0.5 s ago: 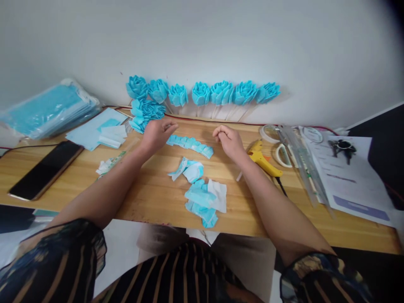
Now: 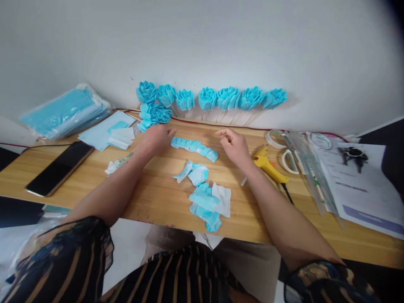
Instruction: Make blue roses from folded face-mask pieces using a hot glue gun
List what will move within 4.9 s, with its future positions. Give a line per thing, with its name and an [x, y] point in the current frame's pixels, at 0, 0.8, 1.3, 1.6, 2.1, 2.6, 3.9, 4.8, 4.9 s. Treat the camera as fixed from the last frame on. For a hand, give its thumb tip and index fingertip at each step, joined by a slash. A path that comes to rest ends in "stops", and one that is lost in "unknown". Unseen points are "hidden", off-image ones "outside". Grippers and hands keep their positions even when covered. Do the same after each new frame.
long strip of joined blue mask petals: [194, 146] [200, 148] [201, 146] [199, 145] [202, 145] [203, 146] [199, 142] [198, 140] [198, 138]
left hand: [174, 130]/[168, 139] [186, 132]/[184, 135] [195, 135]/[193, 138] [193, 132]/[194, 137] [195, 140]/[190, 144] [195, 138]/[193, 147] [197, 141]/[193, 145] [194, 134]/[189, 143] [192, 131]/[189, 143]
right hand: [222, 139]/[215, 135] [219, 141]/[211, 132] [207, 139]/[201, 131] [200, 136]/[196, 137] [205, 133]/[200, 134] [204, 138]/[200, 133] [205, 136]/[200, 130] stops

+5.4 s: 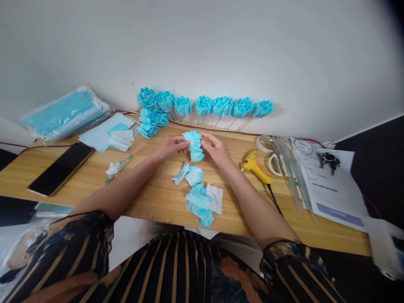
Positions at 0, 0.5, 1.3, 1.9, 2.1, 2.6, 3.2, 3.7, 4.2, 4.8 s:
left hand: [193, 142]/[187, 149] [193, 142]/[189, 150] [194, 144]/[189, 150] [192, 145]/[186, 147] [193, 147]/[186, 150] [192, 146]/[186, 149] [193, 152]/[187, 153] [184, 136]/[181, 142] [181, 142]/[185, 141] [178, 147]/[178, 149]
right hand: [201, 142]/[197, 134] [200, 143]/[196, 134] [201, 142]/[197, 134] [196, 144]/[195, 130] [195, 148]/[194, 130] [199, 144]/[199, 126] [202, 146]/[200, 129] [210, 148]/[208, 130] [212, 138]/[210, 128] [219, 132]/[215, 124]

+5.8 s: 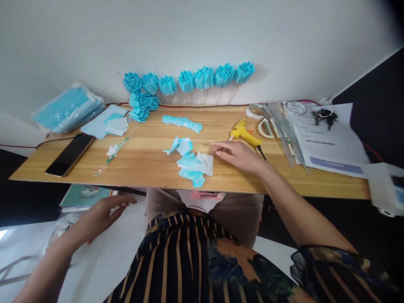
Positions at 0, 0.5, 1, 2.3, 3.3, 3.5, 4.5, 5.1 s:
small blue-and-white mask piece: [184, 146] [184, 146] [182, 146] [186, 116] [190, 124] stops
left hand: [127, 206]/[135, 205] [148, 180]/[152, 179] [170, 146]/[168, 148] [187, 117]/[186, 124] [191, 118]/[189, 125] [190, 118]/[188, 124] [189, 115]/[188, 121] [188, 115]/[189, 122]
right hand: [217, 153]/[208, 147] [204, 145]/[197, 138] [185, 144]/[176, 132] [200, 115]/[199, 120] [192, 122]/[193, 116] [193, 122]/[195, 115] [199, 116]/[203, 110] [190, 124]/[189, 120]

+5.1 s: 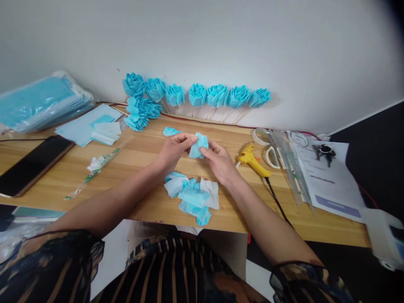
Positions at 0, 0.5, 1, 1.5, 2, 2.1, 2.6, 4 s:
small blue-and-white mask piece: [199, 146] [202, 140] [202, 136] [202, 147] [206, 150] [207, 149] [202, 148] [202, 139]
left hand: [200, 138]/[198, 144] [190, 131]/[189, 130] [201, 144]/[200, 134] [203, 145]/[200, 133] [205, 147]/[203, 149] [204, 149]/[200, 154] [200, 144]/[197, 150] [204, 146]/[198, 151]
right hand: [200, 148]/[197, 141] [207, 144]/[208, 141] [199, 150]/[197, 142] [206, 144]/[209, 128] [209, 143]/[211, 129] [210, 142]/[213, 129] [209, 145]/[208, 128] [205, 146]/[208, 134]

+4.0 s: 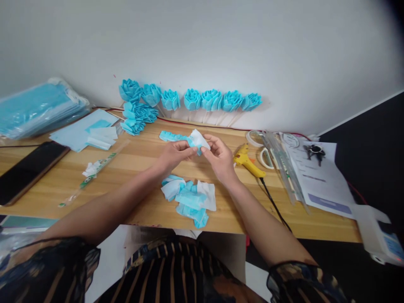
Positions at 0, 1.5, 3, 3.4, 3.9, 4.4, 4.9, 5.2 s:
small blue-and-white mask piece: [198, 141] [196, 153] [193, 151] [193, 154] [197, 150] [195, 152] stops
right hand: [201, 148]/[203, 137] [202, 150]/[198, 149] [206, 144]/[205, 134] [197, 151]/[196, 140] [202, 148]/[201, 138] [200, 149]/[198, 140] [197, 152]/[194, 142] [194, 155]/[192, 143]

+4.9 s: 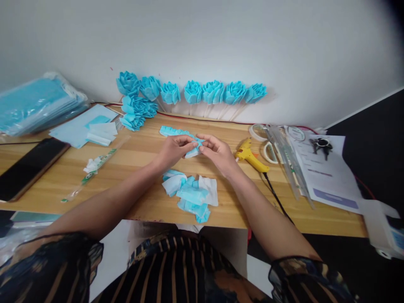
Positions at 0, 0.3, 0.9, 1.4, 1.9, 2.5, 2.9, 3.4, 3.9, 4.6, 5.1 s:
small blue-and-white mask piece: [193, 149] [194, 149] [200, 148] [198, 143] [197, 141] [186, 130] [186, 130] [190, 138] [189, 142] stops
yellow hot glue gun: [250, 156] [250, 156] [250, 156] [250, 156] [250, 156] [246, 153] [255, 144] [241, 142] [239, 144] [229, 136] [215, 130]
left hand: [200, 144]/[196, 148] [200, 143]/[195, 148] [202, 146]/[195, 152] [199, 141]/[192, 149] [197, 139]/[190, 147] [184, 129]/[181, 139] [185, 129]/[180, 139] [189, 135]/[177, 143] [187, 138]/[180, 144] [191, 138]/[182, 144] [192, 140]/[181, 147]
right hand: [199, 147]/[196, 137] [196, 150]/[194, 138] [202, 145]/[200, 133] [209, 137]/[207, 129] [217, 131]/[213, 122] [249, 161]/[247, 149] [254, 149]/[254, 133] [244, 134]/[234, 142] [244, 135]/[233, 146] [218, 143]/[219, 139] [208, 141]/[210, 118]

